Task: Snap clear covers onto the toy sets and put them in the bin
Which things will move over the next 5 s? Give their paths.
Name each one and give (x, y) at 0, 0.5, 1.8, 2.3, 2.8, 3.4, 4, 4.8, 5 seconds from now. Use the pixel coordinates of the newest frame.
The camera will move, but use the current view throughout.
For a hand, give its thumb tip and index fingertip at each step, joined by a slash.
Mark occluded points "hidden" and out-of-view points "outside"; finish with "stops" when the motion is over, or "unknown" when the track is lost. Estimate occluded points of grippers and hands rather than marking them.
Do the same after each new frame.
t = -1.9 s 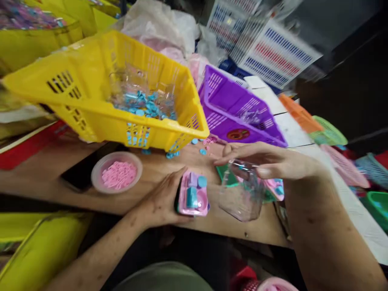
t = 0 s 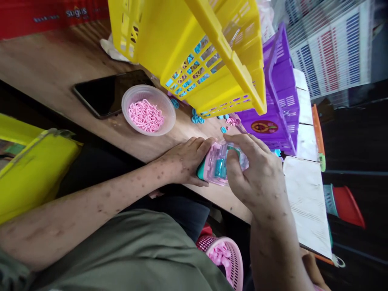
pink and teal toy set: (214, 165) (213, 163) (189, 135) stops
pink and teal toy set: hidden hidden hidden (218, 175) (220, 172) (228, 173) stops
clear plastic cover: (226, 162) (226, 162) (198, 127) stops
clear plastic cover: hidden hidden (289, 112) (296, 114) (330, 137) (246, 178) (250, 176) (246, 178) (242, 175)
right hand: (231, 150)/(222, 139) (230, 152)/(221, 139) (293, 106)/(299, 103) (318, 100)/(308, 103) (358, 133)/(327, 106) (258, 161)/(248, 155) (257, 166)/(254, 160) (249, 169)/(244, 161) (245, 169)/(243, 161)

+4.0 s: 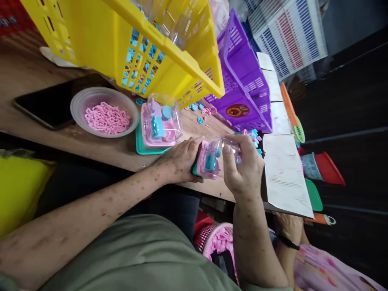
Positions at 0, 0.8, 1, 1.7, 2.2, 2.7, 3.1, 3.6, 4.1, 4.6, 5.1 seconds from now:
pink and teal toy set: (208, 161) (207, 163) (207, 161) (194, 133) stops
pink and teal toy set: (255, 159) (255, 159) (255, 159) (248, 162) (226, 176) (233, 174) (226, 172) (267, 188) (222, 171) stops
clear plastic cover: (218, 158) (217, 160) (214, 159) (201, 127) stops
clear plastic cover: hidden hidden hidden hidden hidden hidden (302, 99) (295, 171) (251, 168) (233, 168) (231, 169)
left hand: (200, 182)/(208, 141) (200, 182)/(206, 145) (199, 184)/(206, 142) (226, 190)/(249, 179) (206, 183)/(221, 152) (209, 169)/(227, 157) (213, 186)/(223, 146) (273, 189)/(271, 171) (211, 188)/(220, 151) (213, 186)/(221, 154) (213, 187)/(222, 155)
right hand: (222, 146)/(221, 142) (218, 152)/(213, 145) (216, 152)/(214, 145) (248, 163)/(258, 149) (274, 132)/(265, 123) (241, 105)/(243, 107) (336, 89)/(315, 96) (347, 195)/(337, 151) (248, 167)/(252, 146) (235, 159)/(233, 148) (230, 163)/(228, 151)

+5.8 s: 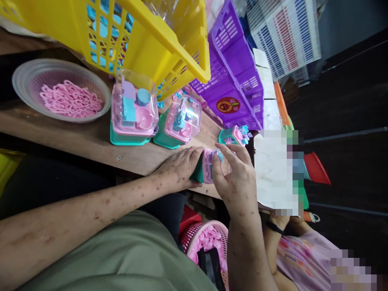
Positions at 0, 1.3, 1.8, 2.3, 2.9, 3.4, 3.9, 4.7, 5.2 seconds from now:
pink and teal toy set: (208, 167) (201, 143) stops
pink and teal toy set: (235, 137) (208, 184) (213, 183) (217, 182) (212, 173) (211, 172) (213, 175) stops
clear plastic cover: (217, 164) (209, 138) stops
clear plastic cover: hidden hidden hidden (290, 126) (238, 176) (236, 182) (230, 183) (227, 178) (226, 181)
left hand: (199, 185)/(208, 150) (204, 198)/(226, 165) unknown
right hand: (215, 155)/(213, 144) (221, 207)/(238, 161) (234, 86)/(236, 89) (307, 106)/(298, 111) (252, 159)/(235, 161) (237, 175)/(236, 159) (228, 172)/(229, 157) (224, 172)/(222, 157) (223, 172)/(221, 159)

